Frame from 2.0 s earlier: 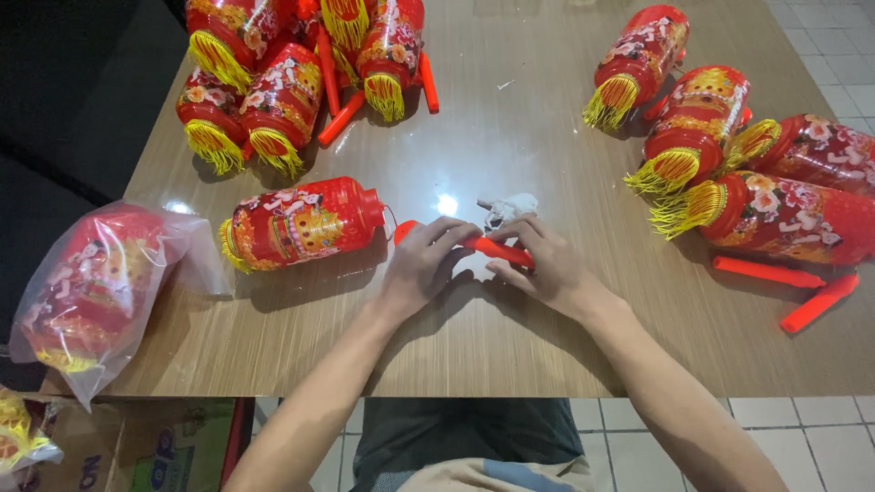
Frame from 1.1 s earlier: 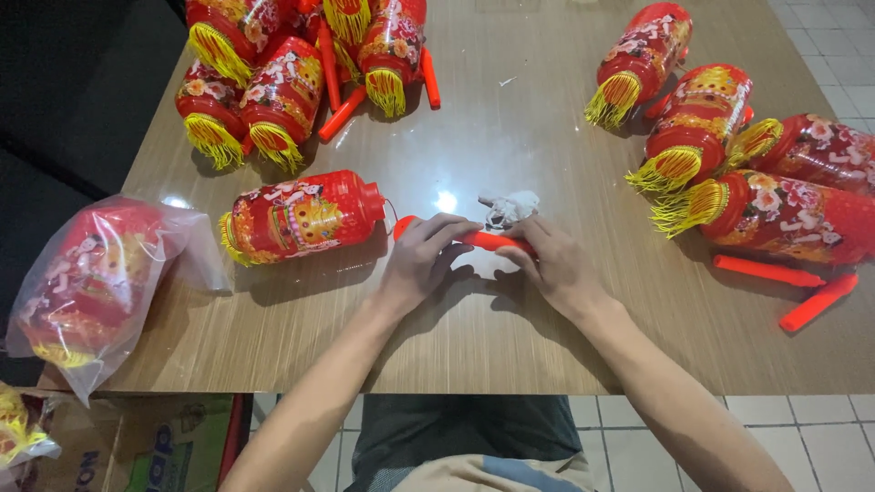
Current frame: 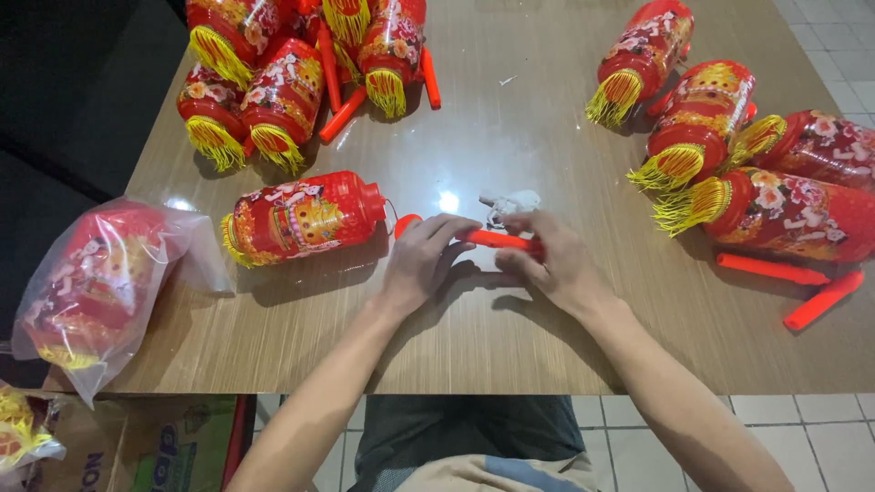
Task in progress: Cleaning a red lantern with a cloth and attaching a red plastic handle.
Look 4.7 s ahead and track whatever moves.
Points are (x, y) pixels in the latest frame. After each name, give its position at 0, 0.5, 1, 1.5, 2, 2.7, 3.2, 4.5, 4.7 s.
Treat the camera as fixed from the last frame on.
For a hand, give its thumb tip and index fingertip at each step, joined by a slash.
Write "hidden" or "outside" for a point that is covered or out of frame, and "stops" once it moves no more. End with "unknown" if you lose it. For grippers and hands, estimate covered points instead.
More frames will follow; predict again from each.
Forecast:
red lantern with yellow tassel: (304, 217) (304, 217) (304, 217) (304, 217) (304, 217) (304, 217) (304, 217) (442, 200) (450, 211)
red plastic handle: (498, 241) (495, 233) (496, 234) (497, 240) (498, 242) (503, 251) (501, 249) (561, 199) (562, 196)
left hand: (474, 244)/(479, 226) (471, 241)/(474, 221) (470, 241)/(472, 221) (473, 244)/(476, 226) (472, 245)/(478, 228) (477, 253)/(484, 243) (474, 252)/(480, 235) (394, 182)/(446, 186) (399, 187)/(462, 191)
right hand: (499, 252)/(509, 231) (503, 243)/(502, 224) (506, 242)/(511, 227) (503, 249)/(510, 235) (503, 248)/(509, 233) (504, 247)/(504, 262) (497, 257)/(496, 248) (571, 191)/(543, 193) (574, 187)/(545, 192)

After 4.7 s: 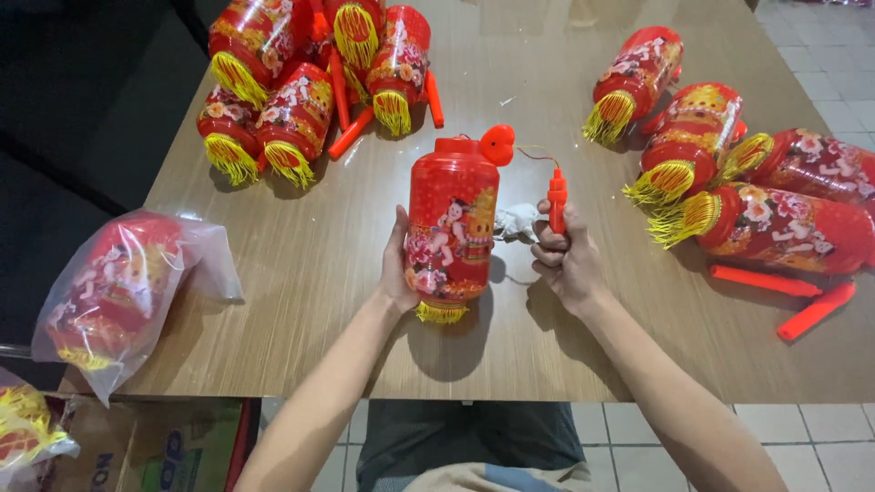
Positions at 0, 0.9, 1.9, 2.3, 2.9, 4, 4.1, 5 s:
red lantern with yellow tassel: (451, 225) (382, 221) (387, 226) (391, 222) (448, 218) (399, 231) (423, 209) (423, 209)
red plastic handle: (558, 212) (504, 249) (508, 282) (519, 233) (554, 215) (526, 234) (524, 234) (522, 247)
left hand: (403, 203)/(462, 207) (466, 257)/(460, 200) (481, 268)/(477, 266) (436, 256)/(425, 166) (406, 189)/(452, 195) (452, 242)/(430, 189) (485, 241)/(475, 236) (523, 216)/(548, 207)
right hand: (568, 203)/(542, 208) (502, 253)/(494, 264) (486, 288)/(509, 308) (519, 240)/(510, 258) (563, 210)/(535, 227) (528, 239)/(517, 262) (528, 245)/(513, 268) (536, 238)/(515, 269)

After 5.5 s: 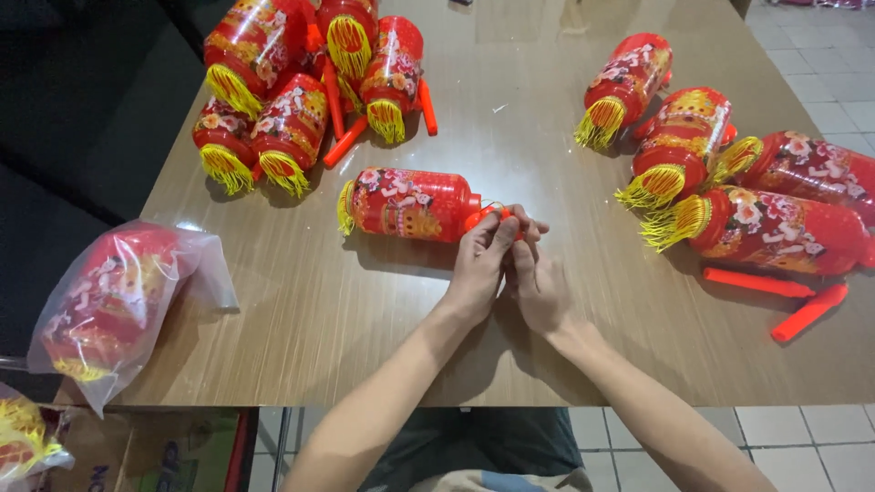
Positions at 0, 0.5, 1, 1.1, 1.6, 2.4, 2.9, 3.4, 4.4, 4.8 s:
red plastic handle: (515, 235) (523, 234) (523, 236) (523, 237) (522, 239) (528, 248) (514, 234) (521, 233) (523, 227) (527, 224)
left hand: (515, 216)/(529, 219) (532, 212)/(536, 210) (536, 209)/(530, 198) (535, 209)/(531, 198) (525, 210)/(540, 201) (534, 211)/(549, 208) (509, 202)/(525, 218) (525, 207)/(536, 234) (528, 210)/(541, 229) (530, 205)/(547, 229)
right hand: (518, 236)/(506, 278) (521, 245)/(505, 237) (515, 240)/(509, 247) (517, 248)/(514, 252) (527, 238)/(510, 259) (537, 242)/(524, 265) (511, 236)/(502, 256) (517, 234)/(505, 256) (517, 232)/(505, 264) (521, 231)/(508, 265)

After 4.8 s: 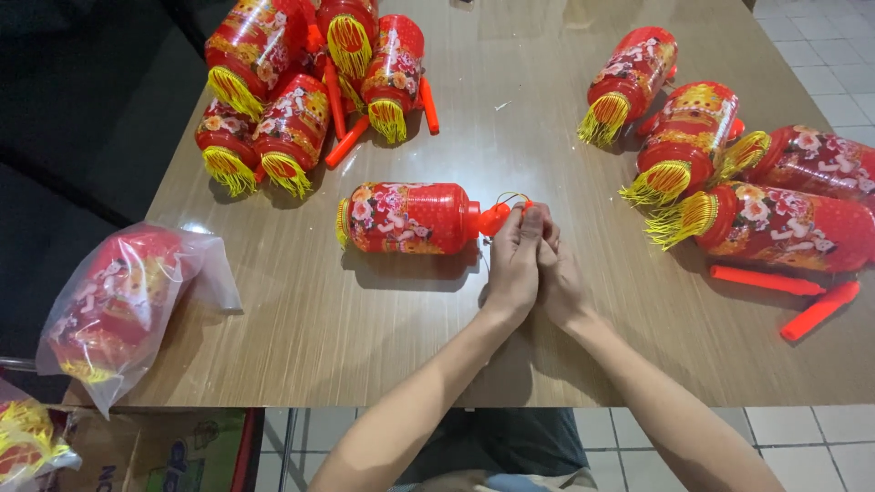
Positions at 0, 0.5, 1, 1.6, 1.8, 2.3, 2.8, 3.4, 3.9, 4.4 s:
red lantern with yellow tassel: (407, 219) (407, 219) (407, 219) (407, 219) (407, 219) (407, 219) (420, 221) (446, 207) (447, 229) (453, 227)
red plastic handle: (530, 223) (531, 223) (530, 223) (534, 230) (535, 233) (546, 226) (551, 222) (559, 213) (548, 219) (547, 218)
left hand: (533, 203)/(550, 228) (542, 202)/(551, 228) (537, 202)/(552, 226) (527, 205)/(550, 225) (531, 203)/(552, 225) (510, 242)/(521, 228) (420, 228)/(401, 183) (412, 184)/(448, 187) (402, 212)/(454, 209) (413, 219)/(452, 213)
right hand: (524, 230)/(512, 264) (525, 229)/(512, 265) (527, 225)/(514, 265) (540, 229)/(534, 272) (540, 233)/(536, 271) (560, 220)/(536, 253) (567, 215)/(538, 246) (576, 209)/(546, 238) (567, 215)/(537, 243) (566, 215)/(537, 243)

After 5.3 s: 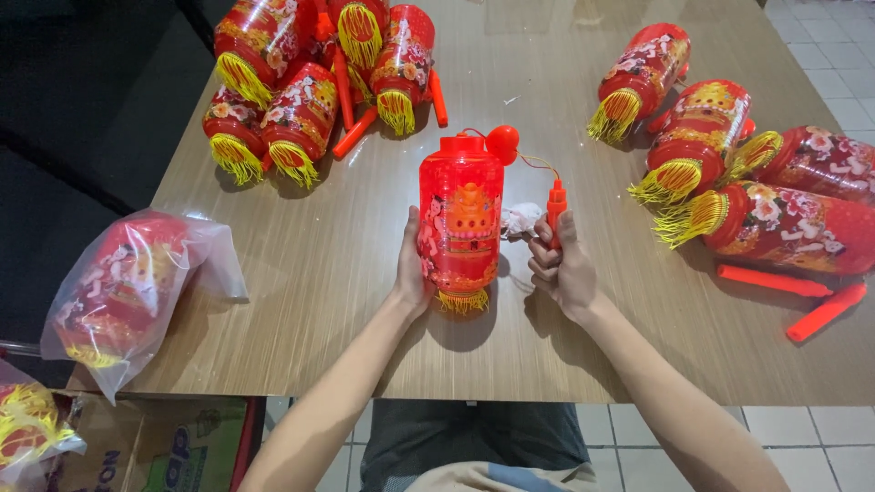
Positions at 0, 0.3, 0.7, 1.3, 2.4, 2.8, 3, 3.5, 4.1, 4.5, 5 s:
left hand: (413, 208)/(453, 207) (411, 209)/(451, 207) (409, 207)/(449, 204) (407, 204)/(448, 202) (409, 204)/(448, 202) (407, 203)/(449, 201) (406, 205)/(446, 203) (407, 204)/(448, 204) (408, 202)/(450, 201) (409, 203)/(449, 202) (391, 195)/(436, 187)
right hand: (573, 210)/(543, 239) (573, 210)/(544, 239) (572, 211)/(543, 239) (567, 210)/(541, 240) (567, 211)/(540, 240) (566, 211)/(539, 241) (564, 211)/(538, 242) (565, 212)/(540, 241) (565, 211)/(540, 241) (564, 211)/(540, 241) (547, 220)/(530, 234)

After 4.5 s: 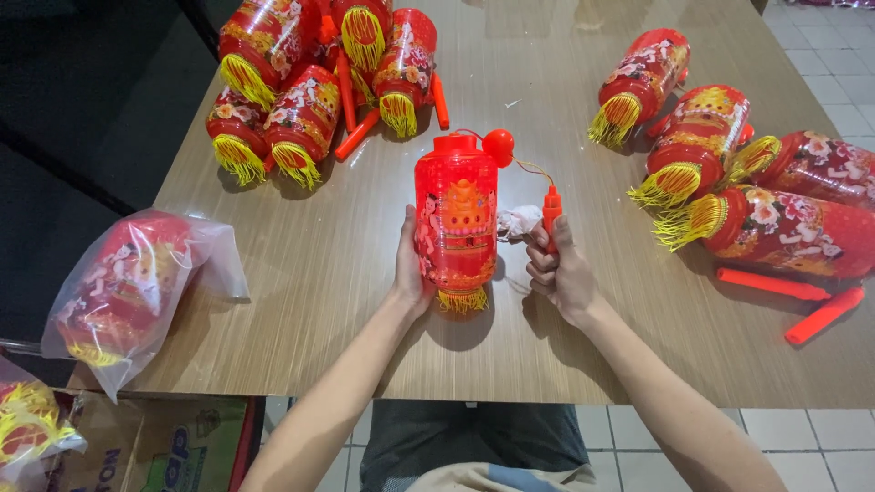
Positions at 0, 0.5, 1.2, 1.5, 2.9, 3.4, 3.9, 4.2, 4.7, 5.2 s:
red lantern with yellow tassel: (457, 219) (451, 212) (376, 225) (364, 231) stops
red plastic handle: (551, 220) (548, 225) (508, 248) (515, 255) (517, 260) (518, 258) (510, 256) (515, 256) (521, 253) (524, 238)
left hand: (411, 205)/(450, 204) (393, 197)/(438, 189) (429, 230)/(409, 183) (495, 265)/(488, 247) (493, 269)/(478, 253) (492, 266)/(480, 253) (492, 266)/(480, 252) (492, 265)/(476, 251) (488, 264)/(475, 250) (511, 308)/(500, 242)
right hand: (565, 213)/(541, 243) (548, 222)/(530, 236) (513, 258)/(508, 240) (512, 261)/(511, 245) (509, 272)/(509, 252) (511, 268)/(514, 256) (514, 254)/(508, 252) (507, 268)/(506, 251) (516, 264)/(517, 251) (531, 237)/(543, 213)

